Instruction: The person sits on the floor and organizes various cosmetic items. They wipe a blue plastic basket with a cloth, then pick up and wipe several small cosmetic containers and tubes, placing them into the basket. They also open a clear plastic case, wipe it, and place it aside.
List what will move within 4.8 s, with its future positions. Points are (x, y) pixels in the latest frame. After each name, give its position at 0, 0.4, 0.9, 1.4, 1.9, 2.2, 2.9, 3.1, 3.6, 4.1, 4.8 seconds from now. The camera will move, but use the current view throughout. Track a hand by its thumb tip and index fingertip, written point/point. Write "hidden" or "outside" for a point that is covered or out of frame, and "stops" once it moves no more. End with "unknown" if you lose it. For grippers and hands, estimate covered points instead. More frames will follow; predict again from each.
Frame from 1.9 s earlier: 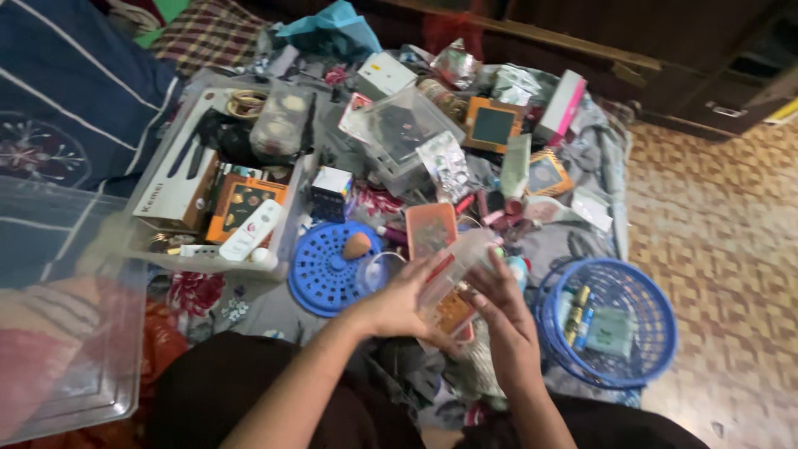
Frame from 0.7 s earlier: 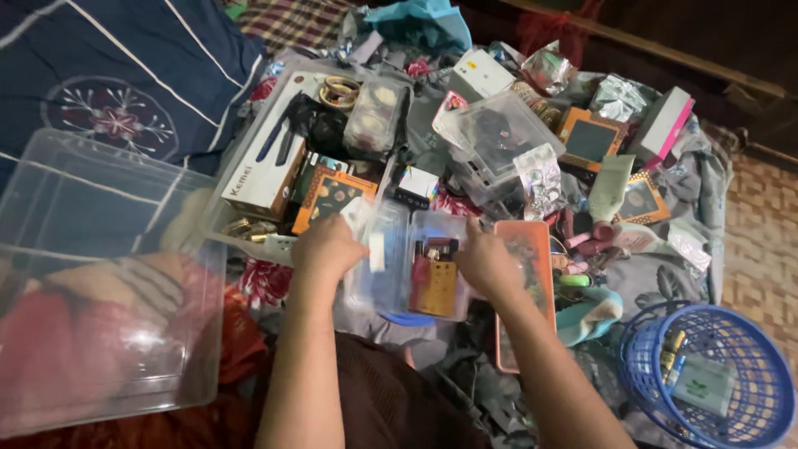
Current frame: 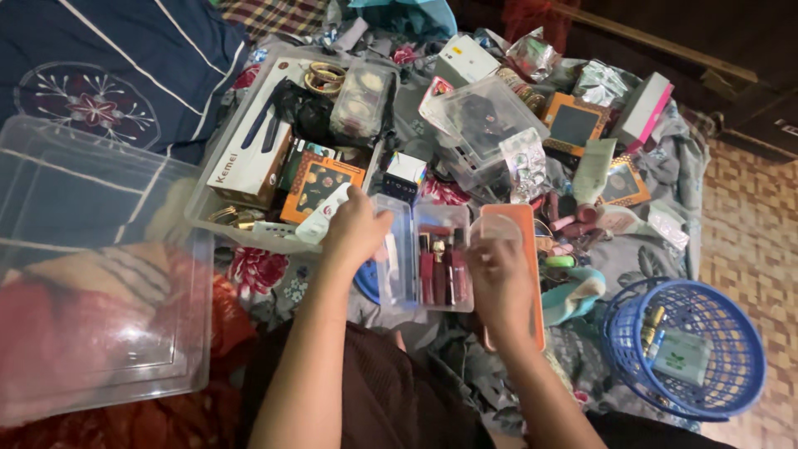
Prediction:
clear hinged plastic case: (421, 256) (429, 242) (443, 231) (555, 262) (582, 249) (451, 193) (402, 271) (397, 269) (431, 266) (509, 286) (570, 332)
turquoise cloth: (572, 296) (572, 296) (572, 296) (572, 296) (572, 296) (572, 296) (572, 296) (581, 291) (485, 237) (453, 256) (526, 270)
bunch of red and maroon lipsticks: (440, 268) (440, 268) (483, 249) (540, 258) (572, 276) (604, 294) stops
left hand: (387, 212)/(362, 203) (395, 197)/(391, 195) (409, 177)/(416, 171) (518, 244)/(517, 238) (542, 247)/(529, 225) (452, 266)/(417, 155) (381, 239)/(339, 171) (375, 226)/(330, 187) (438, 225)/(436, 222) (460, 228)/(489, 241) (517, 272)/(539, 245)
right hand: (469, 256)/(477, 247) (478, 226)/(498, 200) (484, 305)/(478, 292) (557, 315)/(558, 315) (582, 308)/(584, 307) (460, 288)/(451, 271) (490, 327)/(488, 310) (563, 307)/(598, 293) (455, 274)/(464, 254) (460, 318)/(454, 282) (492, 305)/(489, 289)

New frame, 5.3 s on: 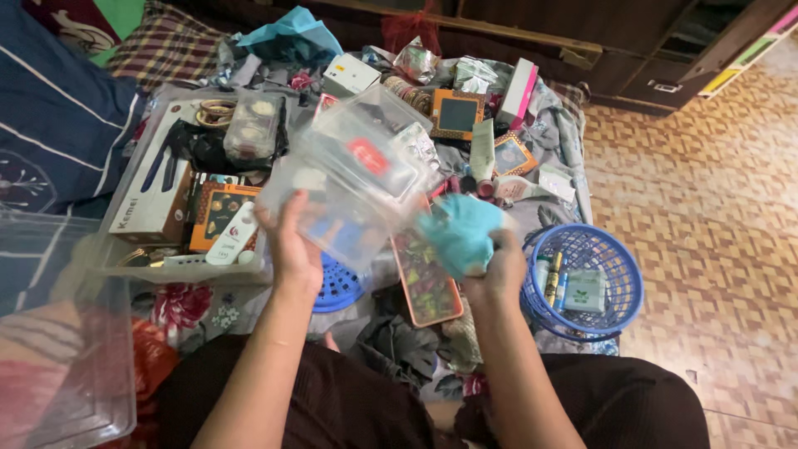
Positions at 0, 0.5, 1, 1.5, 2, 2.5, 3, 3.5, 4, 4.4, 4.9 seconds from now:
clear hinged plastic case: (347, 177) (379, 201) (386, 223) (321, 257) (317, 274) (310, 272) (302, 263) stops
turquoise cloth: (461, 232) (419, 225) (429, 233) (336, 270) (393, 286) (465, 238) (469, 262) (483, 296) (469, 285) (468, 268) (433, 326)
brown lip gloss with rose-gold cap: hidden hidden hidden hidden hidden hidden (451, 212) (454, 256) (450, 281) (448, 299) (367, 223)
left hand: (302, 202)/(275, 193) (358, 221)/(332, 214) (339, 202)/(345, 192) (327, 240)/(295, 209) (301, 250)/(279, 243) (316, 225)/(285, 188) (406, 234)/(402, 222) (449, 262)/(458, 252) (436, 267)/(463, 262) (440, 270)/(453, 267) (357, 208)/(348, 221)
right hand: (474, 237)/(463, 224) (435, 210)/(451, 181) (441, 216)/(410, 206) (332, 269)/(342, 233) (362, 312)/(364, 308) (475, 223)/(482, 218) (475, 234)/(471, 229) (517, 254)/(488, 256) (439, 297)/(442, 254) (494, 256)/(476, 240) (458, 336)/(437, 308)

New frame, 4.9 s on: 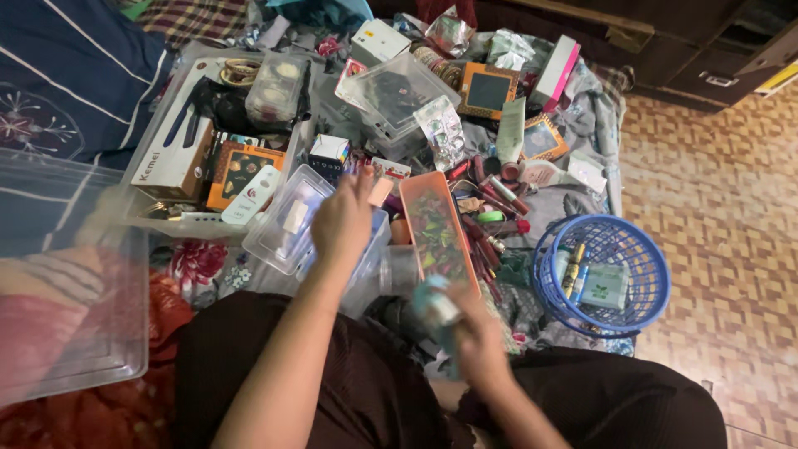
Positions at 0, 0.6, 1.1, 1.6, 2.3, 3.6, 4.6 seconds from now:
turquoise cloth: (436, 309) (472, 290) (502, 274) (501, 242) (468, 277) (515, 326) (521, 323)
brown lip gloss with rose-gold cap: (378, 196) (339, 244) stops
slim black cosmetic tube: hidden (450, 214) (442, 199) (495, 254) (405, 207) (342, 252) (342, 252)
left hand: (371, 180)/(360, 193) (398, 217)/(387, 214) (448, 224)/(453, 231) (483, 260)/(491, 273) (412, 207)/(416, 220) (490, 278)/(487, 260) (472, 253)/(469, 247)
right hand: (462, 322)/(444, 292) (455, 239)/(467, 243) (525, 245)/(502, 236) (526, 223)/(513, 211) (461, 261)/(478, 254) (533, 274)/(524, 283) (532, 279)/(521, 261)

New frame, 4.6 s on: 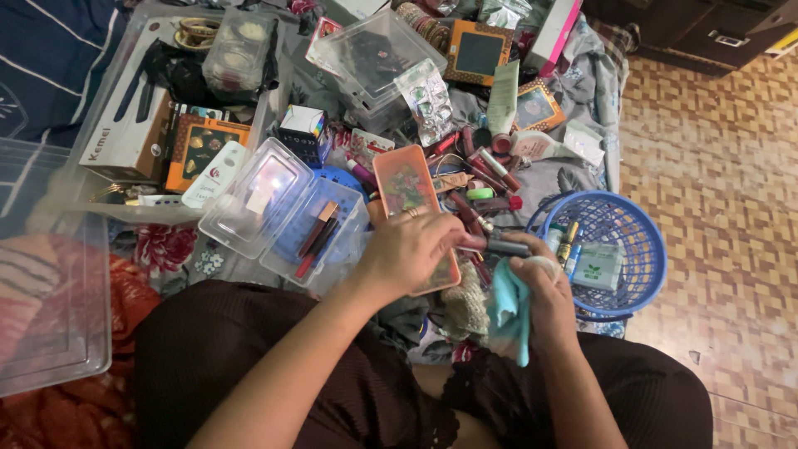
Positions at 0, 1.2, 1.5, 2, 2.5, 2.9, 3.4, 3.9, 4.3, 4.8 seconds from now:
turquoise cloth: (510, 309) (535, 306) (527, 307) (490, 317) (489, 317) (489, 314) (491, 315) (543, 294) (541, 293) (548, 300)
pink liquid lipstick tube: (469, 241) (456, 235) (436, 210) (463, 233) (465, 232) (466, 233) (469, 233) (450, 194) (453, 214) (455, 235)
black lipstick cap with applicator wand: (507, 248) (569, 248) (564, 249) (516, 262) (515, 258) (516, 255) (514, 264) (593, 240) (583, 242) (575, 252)
left hand: (458, 236)/(455, 230) (435, 210)/(439, 210) (417, 199)/(409, 214) (445, 217)/(440, 232) (447, 215)/(436, 238) (449, 218)/(434, 238) (448, 215)/(440, 238) (421, 176)/(430, 187) (431, 191)/(438, 194) (441, 212)/(444, 218)
right hand: (523, 263)/(512, 243) (576, 249)/(567, 241) (570, 252)/(562, 242) (513, 265)/(511, 251) (515, 266)/(514, 250) (516, 265)/(514, 248) (514, 266)/(511, 251) (609, 242)/(590, 235) (588, 243)/(585, 231) (567, 254)/(572, 240)

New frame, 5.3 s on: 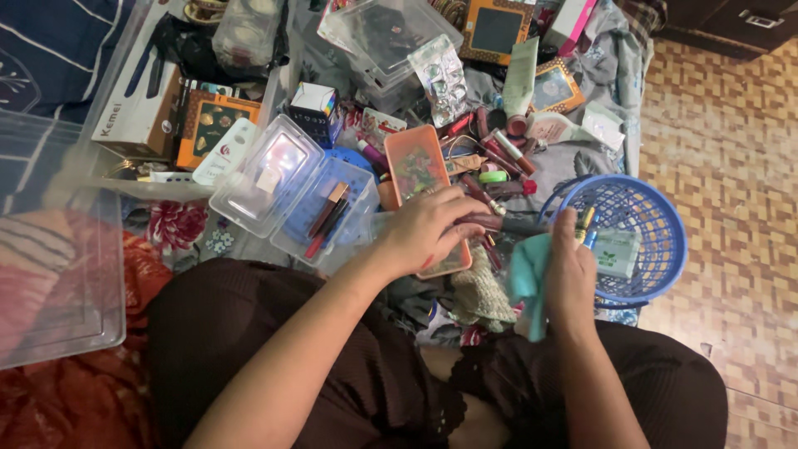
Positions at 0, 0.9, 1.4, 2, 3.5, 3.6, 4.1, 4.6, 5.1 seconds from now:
turquoise cloth: (530, 279) (530, 312) (565, 310) (512, 293) (413, 341) stops
pale green knitted cloth: (479, 291) (479, 291) (479, 291) (479, 291) (509, 269) (486, 263) (443, 279) (497, 292) (471, 230)
pink liquid lipstick tube: (481, 221) (490, 261) (426, 180) (465, 240) (460, 190) (459, 192) (434, 192) (456, 186) hidden
black lipstick cap with applicator wand: (524, 227) (490, 187) (470, 163) (501, 246) (482, 157) (487, 162) (445, 162) (477, 149) hidden
left hand: (477, 231)/(483, 213) (485, 270)/(484, 258) (442, 185)/(432, 181) (481, 250)/(479, 246) (464, 204)/(460, 187) (463, 211)/(453, 186) (441, 204)/(426, 192) (463, 204)/(459, 187) (470, 220)/(480, 217)
right hand: (552, 219)/(542, 221) (514, 243)/(499, 245) (612, 224)/(563, 242) (512, 227)/(512, 234) (529, 257)/(545, 227) (496, 269)/(515, 236) (467, 293)/(460, 257) (515, 249)/(521, 226) (485, 224)/(482, 213)

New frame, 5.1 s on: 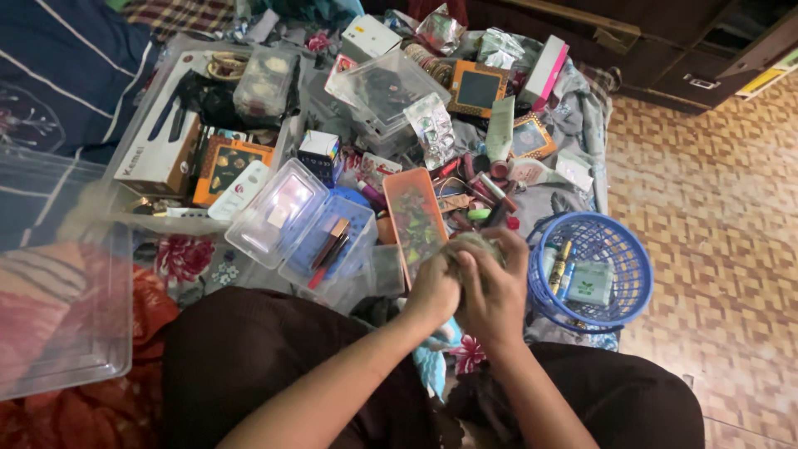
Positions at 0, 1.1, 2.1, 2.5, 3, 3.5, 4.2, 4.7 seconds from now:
pale green knitted cloth: (471, 256) (442, 280) (490, 242) (489, 242) (431, 284) (480, 290) (469, 305) (467, 267)
pink liquid lipstick tube: hidden (423, 256) (342, 263) stops
black lipstick cap with applicator wand: hidden (422, 236) (354, 238) stops
dark red lipstick tube: hidden (464, 249) (456, 240) (458, 226) (403, 215) (331, 186) (337, 244) (337, 244)
left hand: (466, 250)/(474, 247) (411, 237)/(436, 246) (466, 242)/(455, 225) (462, 238)/(462, 242) (386, 197)/(420, 207) (345, 203)/(328, 186) (454, 235)/(469, 244) (455, 255)/(467, 245)
right hand: (481, 252)/(478, 243) (434, 270)/(445, 254) (482, 220)/(492, 211) (534, 207)/(498, 192) (437, 289)/(440, 255) (482, 281)/(494, 258) (474, 257)/(465, 259) (470, 276)/(468, 271)

